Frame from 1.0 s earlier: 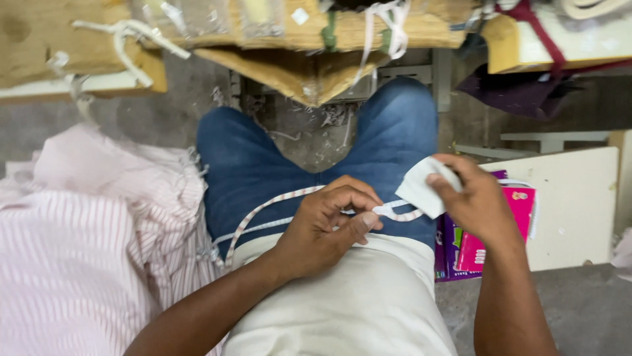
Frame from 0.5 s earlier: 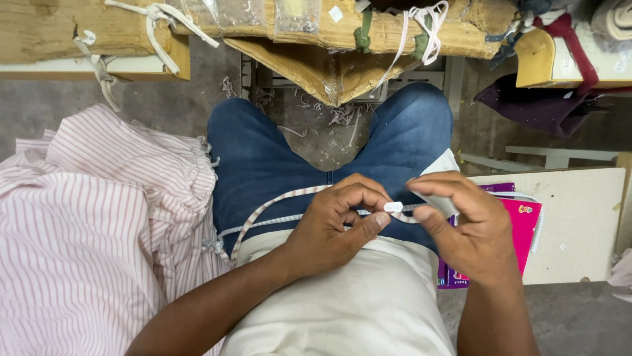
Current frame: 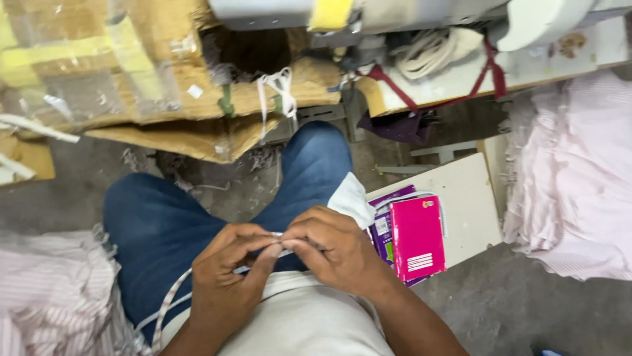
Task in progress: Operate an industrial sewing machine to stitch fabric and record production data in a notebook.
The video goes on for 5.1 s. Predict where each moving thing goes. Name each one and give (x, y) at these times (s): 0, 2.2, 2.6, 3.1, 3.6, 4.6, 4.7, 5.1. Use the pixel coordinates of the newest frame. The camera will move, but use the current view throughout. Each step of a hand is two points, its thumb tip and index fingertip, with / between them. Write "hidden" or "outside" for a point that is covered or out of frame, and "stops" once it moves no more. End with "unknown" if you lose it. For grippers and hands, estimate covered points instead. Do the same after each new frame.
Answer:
small white sticker label: (278, 235) (210, 239) (236, 212) (225, 237) (218, 235) (228, 237) (229, 235) (232, 245)
yellow-handled thread snips: hidden (556, 46) (369, 215) (249, 234) (249, 234) (257, 236) (258, 236) (283, 235)
left hand: (277, 248)/(279, 243) (202, 246)/(208, 239) (232, 221)/(234, 220) (223, 241)/(225, 240) (215, 241)/(217, 240) (223, 246)/(229, 241) (225, 245)/(230, 241) (224, 256)/(229, 247)
right hand: (287, 242)/(282, 239) (554, 33)/(555, 33) (370, 201)/(360, 187) (253, 246)/(250, 224) (251, 243)/(252, 226) (260, 241)/(255, 231) (260, 239)/(255, 231) (260, 250)/(263, 217)

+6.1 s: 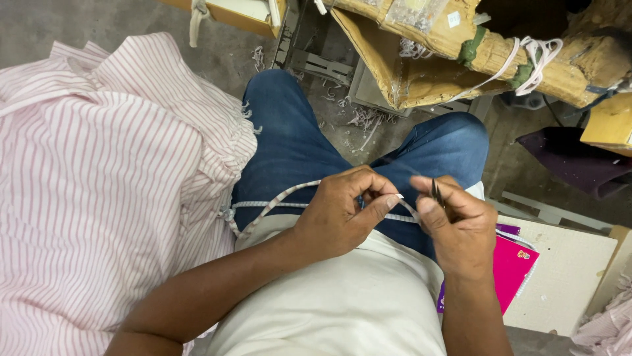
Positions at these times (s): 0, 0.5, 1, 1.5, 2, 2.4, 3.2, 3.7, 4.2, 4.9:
small white sticker label: (399, 196) (402, 198) (401, 198) (406, 200) (411, 202) (415, 203) (403, 187) (405, 188) (411, 179) hidden
yellow-handled thread snips: (437, 196) (421, 208) (423, 206) (444, 189) (458, 197) (447, 211) (414, 199) (413, 197) (429, 193) (444, 189)
left hand: (391, 196)/(395, 197) (392, 199)/(394, 199) (392, 198)/(394, 198) (403, 201)/(429, 184) (391, 207)/(433, 197) (421, 215)/(425, 198) (399, 188)/(399, 188) (401, 191)/(400, 190) (399, 186)/(407, 176) (407, 200)/(420, 178)
right hand: (422, 197)/(418, 181) (407, 209)/(414, 193) (408, 203)/(412, 197) (424, 197)/(417, 187) (427, 199)/(429, 200) (414, 209)/(420, 209) (412, 202)/(412, 184) (411, 199)/(412, 186) (418, 200)/(418, 182) (420, 183)/(423, 184)

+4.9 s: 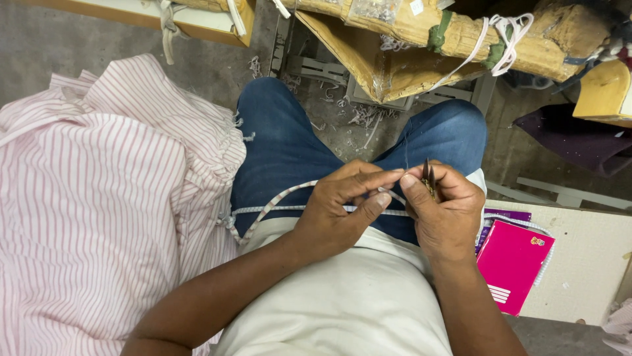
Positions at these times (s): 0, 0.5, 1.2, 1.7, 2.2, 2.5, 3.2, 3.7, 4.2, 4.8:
small white sticker label: hidden hidden (376, 166) (377, 166) (378, 166) (380, 168) (334, 159) (261, 141) (300, 142) (424, 191)
yellow-handled thread snips: (430, 181) (419, 201) (385, 180) (385, 179) (386, 177) (388, 179) outside outside hidden hidden
left hand: (386, 194)/(398, 171) (386, 195)/(389, 190) (369, 169)/(374, 171) (369, 168)/(375, 168) (371, 168)/(375, 169) (373, 170)/(377, 171) (334, 167)/(331, 159) (256, 141)/(260, 139) (298, 142)/(296, 145) (419, 195)/(420, 190)
right hand: (405, 177)/(409, 177) (388, 197)/(395, 195) (389, 186)/(381, 169) (390, 184)/(383, 167) (393, 181)/(383, 168) (394, 178)/(382, 172) (547, 187)/(537, 174) outside unknown

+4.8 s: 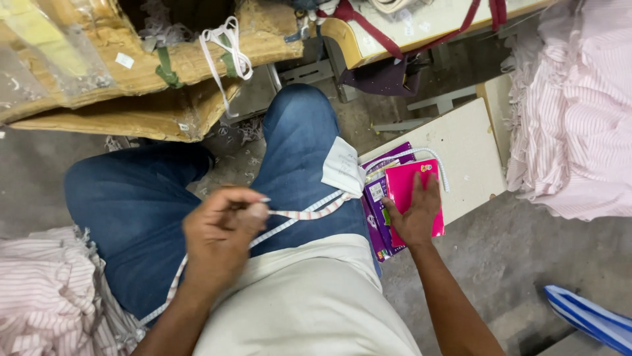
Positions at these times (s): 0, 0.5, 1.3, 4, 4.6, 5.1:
small white sticker label: (265, 200) (309, 202) hidden hidden hidden hidden
pink notebook: (414, 203) (422, 205) (349, 171) outside outside outside
left hand: (262, 206)/(261, 201) (307, 207)/(307, 202) (291, 248)/(216, 158) outside unknown
right hand: (386, 200)/(420, 173) (421, 194)/(444, 189) (384, 149)/(390, 129) outside outside outside

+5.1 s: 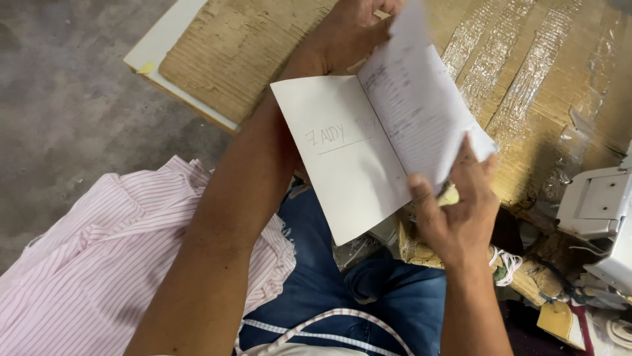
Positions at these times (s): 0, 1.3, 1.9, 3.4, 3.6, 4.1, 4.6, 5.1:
pink notebook: (380, 138) (380, 140) (374, 145) (383, 146) (375, 149) (371, 148) stops
left hand: (412, 15)/outside (402, 6)/outside (406, 3)/outside (404, 23)/(399, 7) (403, 12)/(402, 6) (405, 21)/(402, 10) (408, 28)/(400, 14) (404, 28)/(397, 15)
right hand: (411, 185)/(440, 151) (356, 314)/(341, 238) (388, 188)/(397, 158) (421, 179)/(451, 132) (404, 184)/(420, 131) (386, 270)/(394, 219) (393, 189)/(408, 154) (389, 186)/(391, 181)

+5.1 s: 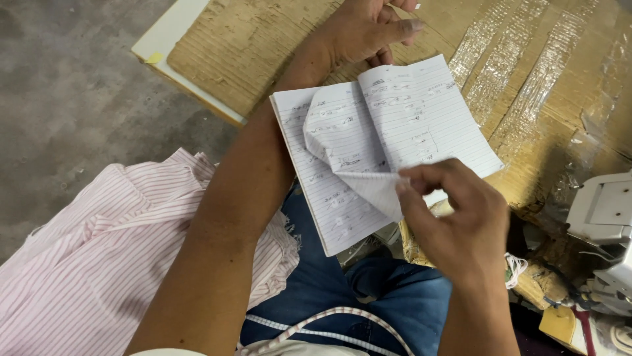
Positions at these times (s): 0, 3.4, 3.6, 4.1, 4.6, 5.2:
small white sticker label: (418, 6) hidden (424, 30) (433, 42) (430, 51) (444, 44)
left hand: (419, 24)/(411, 10) (405, 2)/(416, 27) (423, 59)/(420, 45) (415, 96)/(425, 44) (402, 104)/(425, 52) (414, 87)/(436, 46)
right hand: (400, 184)/(402, 179) (434, 183)/(459, 151) (438, 197)/(476, 157) (445, 200)/(478, 163) (444, 199)/(483, 161) (445, 200)/(511, 163)

